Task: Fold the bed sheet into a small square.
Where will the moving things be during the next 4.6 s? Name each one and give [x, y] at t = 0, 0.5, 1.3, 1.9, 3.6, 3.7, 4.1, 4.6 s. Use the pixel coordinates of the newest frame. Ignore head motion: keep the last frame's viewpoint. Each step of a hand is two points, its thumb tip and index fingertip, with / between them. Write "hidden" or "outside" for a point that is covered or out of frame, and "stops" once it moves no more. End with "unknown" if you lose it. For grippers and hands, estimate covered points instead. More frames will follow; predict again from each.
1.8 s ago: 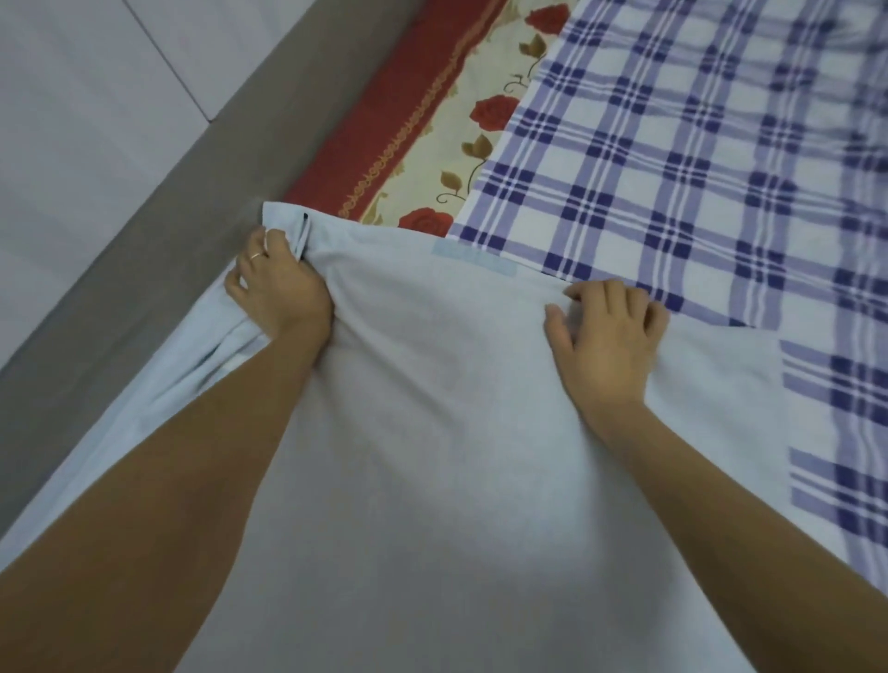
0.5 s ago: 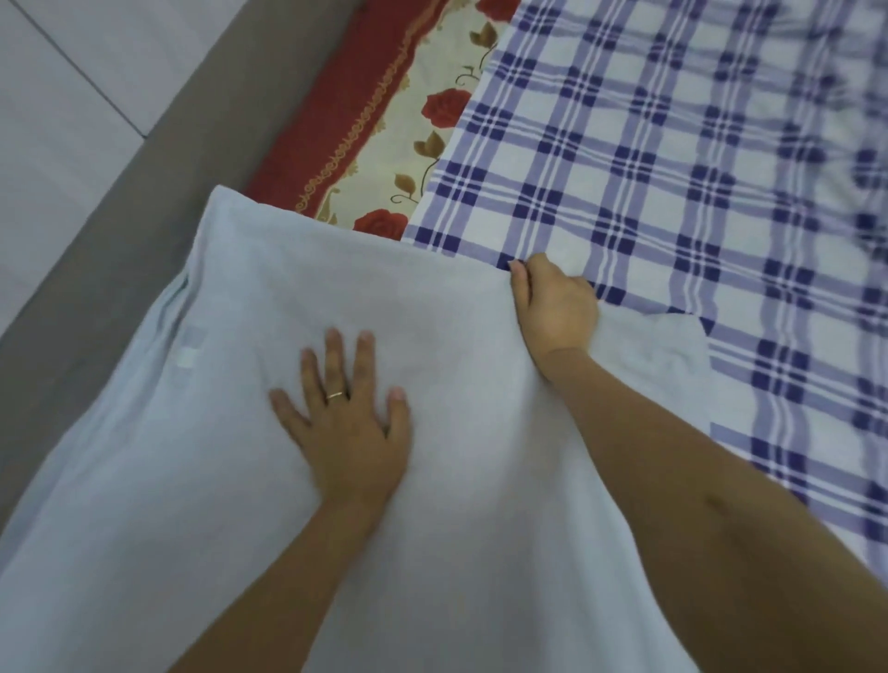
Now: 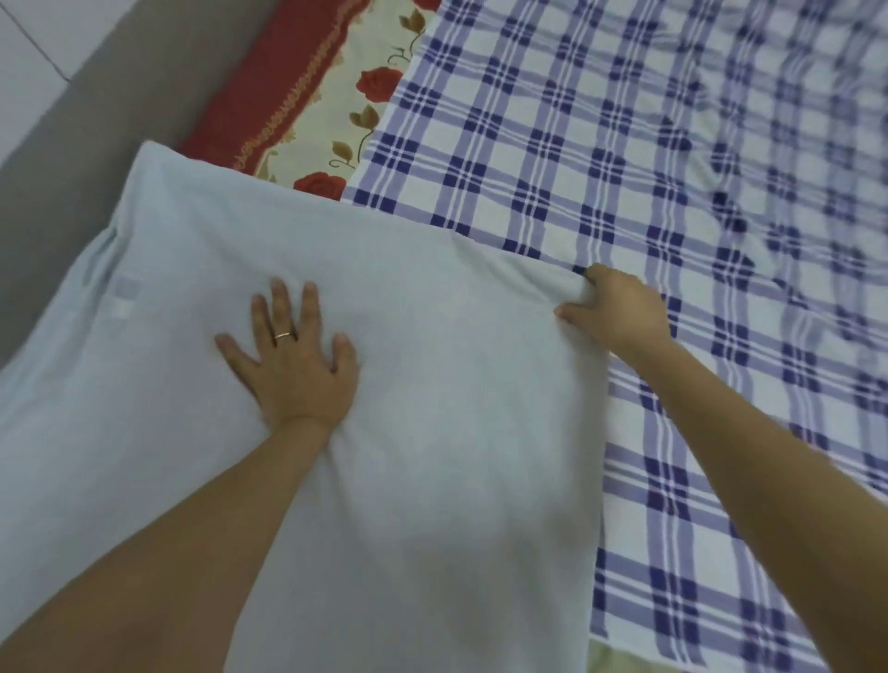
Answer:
light blue striped bed sheet: [347, 458] outside outside outside hidden outside hidden hidden
left hand: [336, 339]/[305, 291] [189, 434]/[277, 411] outside outside unknown
right hand: [563, 300]/[588, 290] [457, 636]/[431, 663] outside outside unknown

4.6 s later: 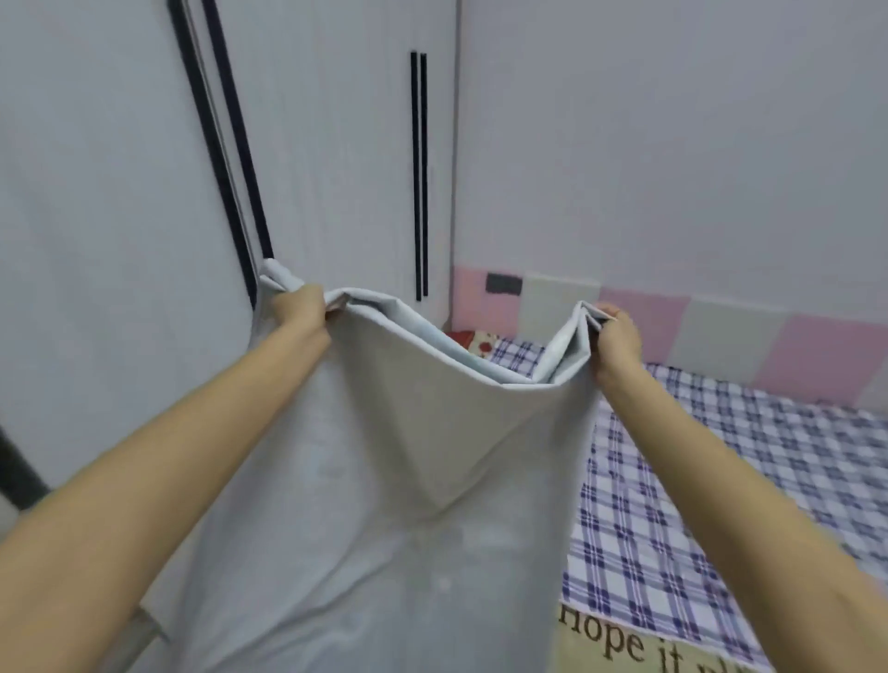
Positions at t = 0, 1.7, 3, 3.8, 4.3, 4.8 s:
light blue striped bed sheet: [409, 500] outside [674, 399] [652, 612] [629, 668] [602, 657]
left hand: [314, 284]/[302, 287] outside [578, 278]/[577, 262] [494, 614]/[490, 596] outside outside
right hand: [591, 324]/[585, 309] outside outside outside outside outside

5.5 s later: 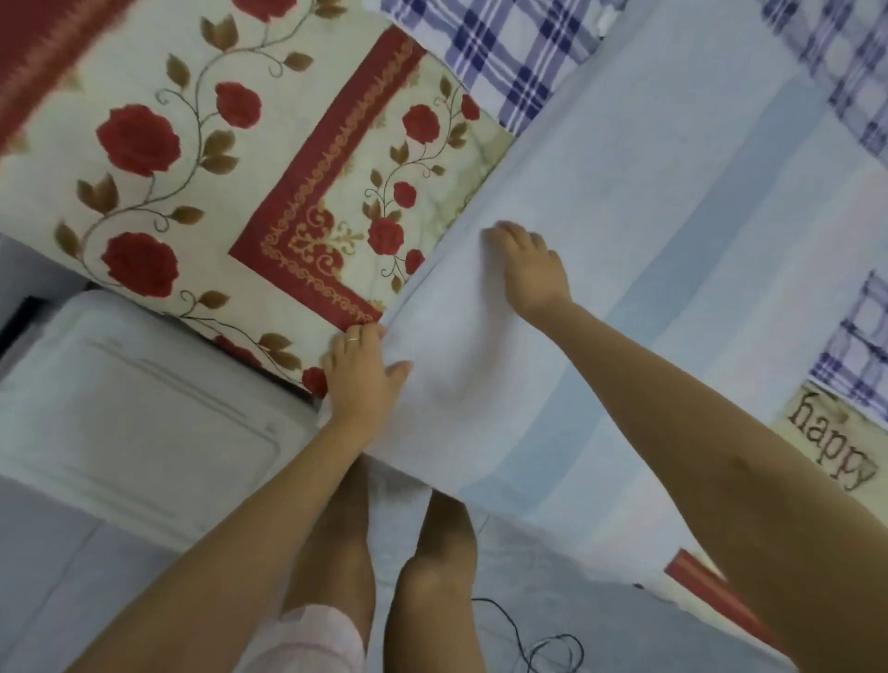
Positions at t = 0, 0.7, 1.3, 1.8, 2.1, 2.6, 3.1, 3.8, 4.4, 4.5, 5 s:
light blue striped bed sheet: [610, 305] [595, 326] [593, 306] [568, 302] [565, 306] [554, 312] [606, 268] [651, 197] [654, 194] [661, 188] [653, 177]
left hand: [408, 359]/[382, 334] [411, 383]/[422, 358] [399, 365]/[383, 359] [387, 363]/[372, 355] [363, 388]/[341, 394] [334, 388]/[332, 404] [492, 319]/[490, 287] [577, 97]/[478, 25] [586, 91]/[478, 19] [588, 88]/[479, 17] unknown
right hand: [518, 274]/[492, 227] [477, 256]/[467, 256] [461, 250]/[477, 232] [443, 230]/[460, 220] [438, 267]/[441, 241] [412, 269]/[414, 259] [591, 262]/[626, 245] [656, 55]/[666, 3] [686, 0]/outside outside outside

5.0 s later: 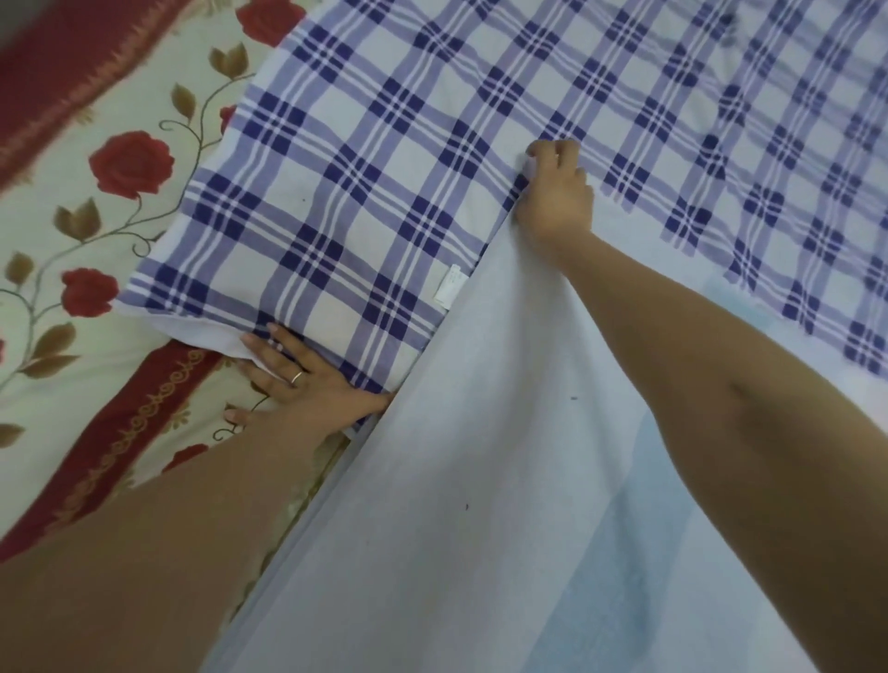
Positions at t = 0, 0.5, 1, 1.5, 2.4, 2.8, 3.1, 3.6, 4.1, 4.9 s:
light blue striped bed sheet: [555, 479] [567, 478] [566, 482] [594, 567] [522, 485] [485, 477] stops
right hand: [539, 197]/[535, 158] [572, 185]/[572, 187] [583, 310]/[623, 282] [623, 396]/[626, 355] [878, 373]/[877, 365] [787, 415]/[829, 382] [853, 397]/outside [840, 505]/[864, 472] outside outside

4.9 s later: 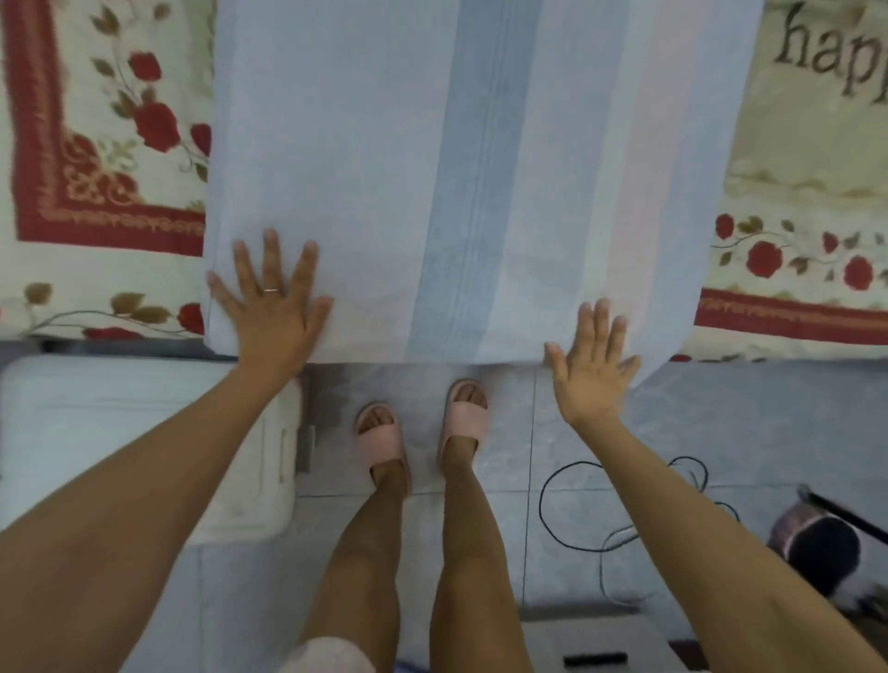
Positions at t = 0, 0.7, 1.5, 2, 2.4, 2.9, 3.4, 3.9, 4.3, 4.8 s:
light blue striped bed sheet: [465, 160] [464, 128] [513, 48] [485, 143] [464, 233] [462, 206] [436, 253] [444, 258] [450, 267] [425, 263]
left hand: [329, 296]/[304, 246] [270, 319]/[238, 314] unknown
right hand: [555, 342]/[595, 306] [677, 372]/[675, 377] outside outside outside outside [697, 4]/[698, 31] outside outside outside/[770, 4]

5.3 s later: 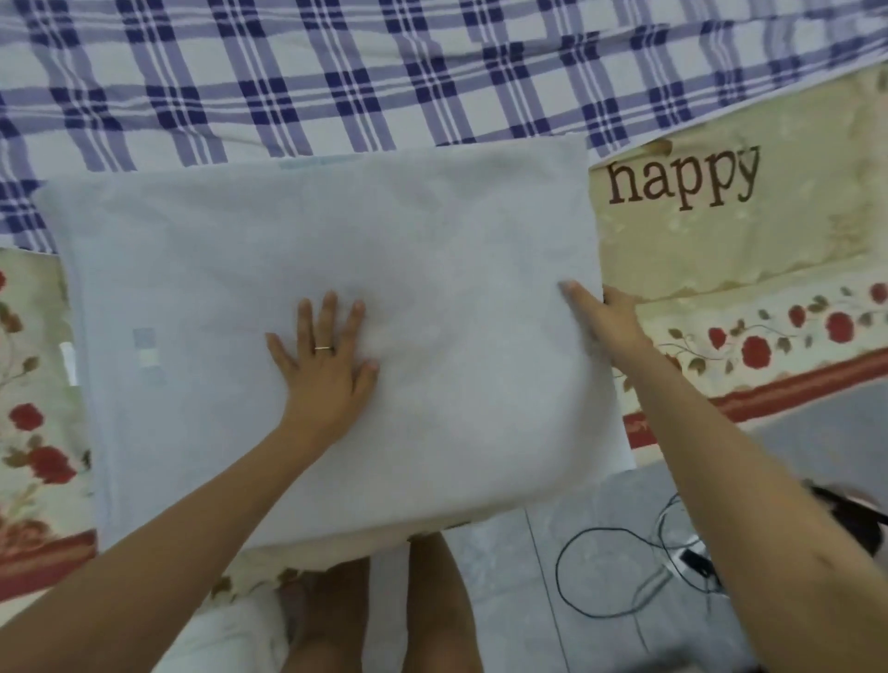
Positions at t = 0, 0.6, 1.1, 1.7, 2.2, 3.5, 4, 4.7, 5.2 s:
light blue striped bed sheet: [347, 340] [383, 339] [372, 344] [367, 337] [324, 367] [317, 351] [354, 361] [359, 354] [374, 351]
left hand: [375, 360]/[355, 304] [434, 523]/[457, 502] [419, 523]/[450, 470] [249, 558]/[166, 483] [154, 541]/[129, 541] [94, 392]/[85, 398] [110, 213]/[35, 190] [82, 175]/[71, 166] [98, 171]/[84, 166]
right hand: [562, 282]/[564, 292] [618, 398]/[628, 430] [591, 438]/[618, 420] [372, 457]/[368, 397] [315, 467]/[306, 420] [360, 328]/[363, 274] [369, 186]/[396, 157] [389, 135]/[422, 157] [392, 130]/[399, 129]

